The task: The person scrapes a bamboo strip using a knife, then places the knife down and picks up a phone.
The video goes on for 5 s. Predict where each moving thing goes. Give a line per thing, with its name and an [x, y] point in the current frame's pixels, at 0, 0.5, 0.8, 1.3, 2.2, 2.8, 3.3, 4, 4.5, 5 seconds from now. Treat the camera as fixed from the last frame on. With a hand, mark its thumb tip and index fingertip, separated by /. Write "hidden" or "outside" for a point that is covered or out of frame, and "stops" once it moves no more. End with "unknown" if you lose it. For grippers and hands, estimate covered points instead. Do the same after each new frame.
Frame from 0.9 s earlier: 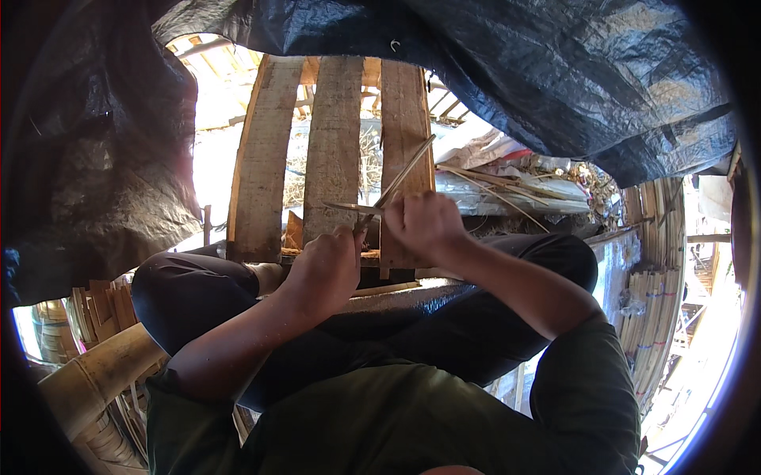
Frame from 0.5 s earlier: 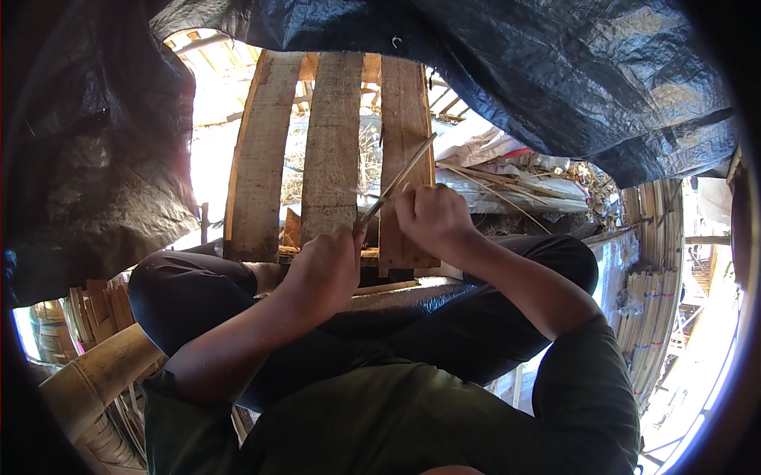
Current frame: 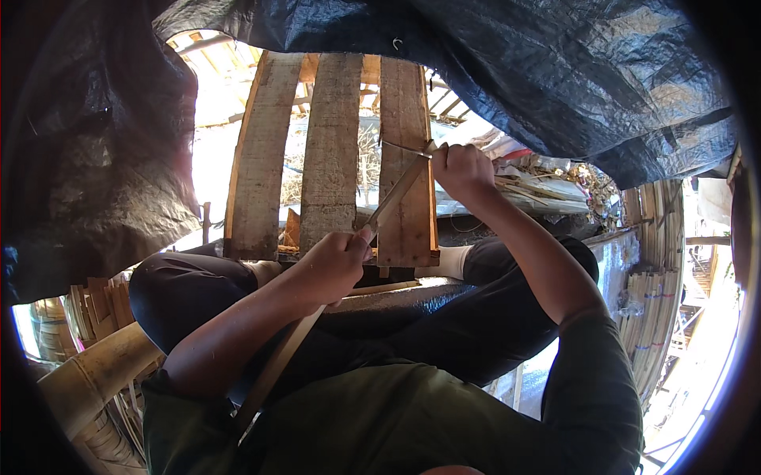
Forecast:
long bamboo strip: [370, 228] [368, 230] [366, 231] [362, 227] [376, 202] [370, 220] [371, 210] [335, 171] [310, 186] [317, 193]
knife with pink handle: [428, 156] [411, 181] [412, 179] [444, 142] [436, 119] [439, 107] [415, 137] [410, 153] [372, 191] [375, 196]
left hand: [370, 229]/[361, 263] [371, 230]/[361, 264] [367, 234]/[354, 272] [364, 234]/[352, 263] [392, 209]/[375, 233] [379, 238]/[363, 220] [375, 217]/[366, 223] [337, 182]/[330, 201] [312, 190]/[309, 212] [323, 201]/[313, 222]
right hand: [436, 151]/[448, 172] [432, 156]/[445, 175] [429, 161]/[445, 179] [457, 137]/[465, 155] [419, 129]/[427, 154] [430, 109]/[440, 127] [409, 138]/[424, 146] [419, 170]/[418, 160] [385, 226]/[377, 207] [313, 320]/[312, 306]

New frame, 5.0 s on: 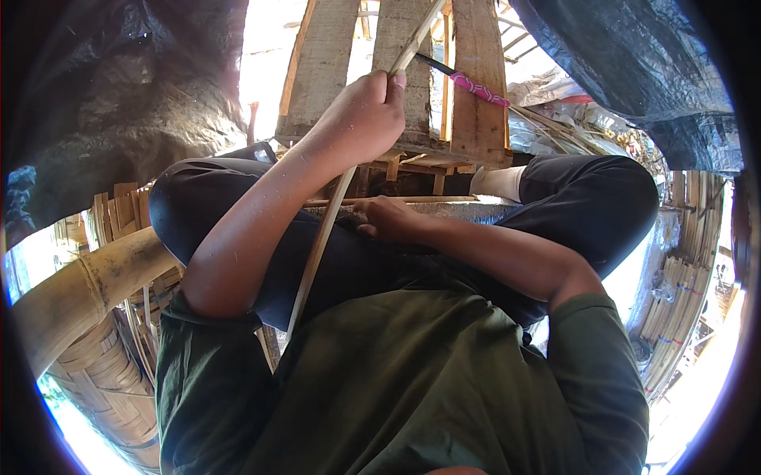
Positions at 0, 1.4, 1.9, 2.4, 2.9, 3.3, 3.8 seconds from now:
long bamboo strip: [395, 71] [383, 74] [380, 75] [383, 73] [383, 72] [381, 74] [361, 62]
black smartphone: [350, 221] [358, 201] [367, 205] [373, 206] [381, 202] [378, 203] [420, 197]
left hand: [402, 77]/[385, 103] [394, 82]/[378, 104] [390, 83]/[373, 109] [391, 84]/[375, 104] [388, 82]/[373, 109] [390, 83]/[375, 105] [373, 70]/[365, 93]
right hand: [364, 228]/[365, 214] [368, 220]/[370, 182] [362, 188]/[362, 211] [371, 184]/[362, 203] [386, 175]/[371, 184] [384, 183]/[365, 195] [445, 164]/[426, 174]

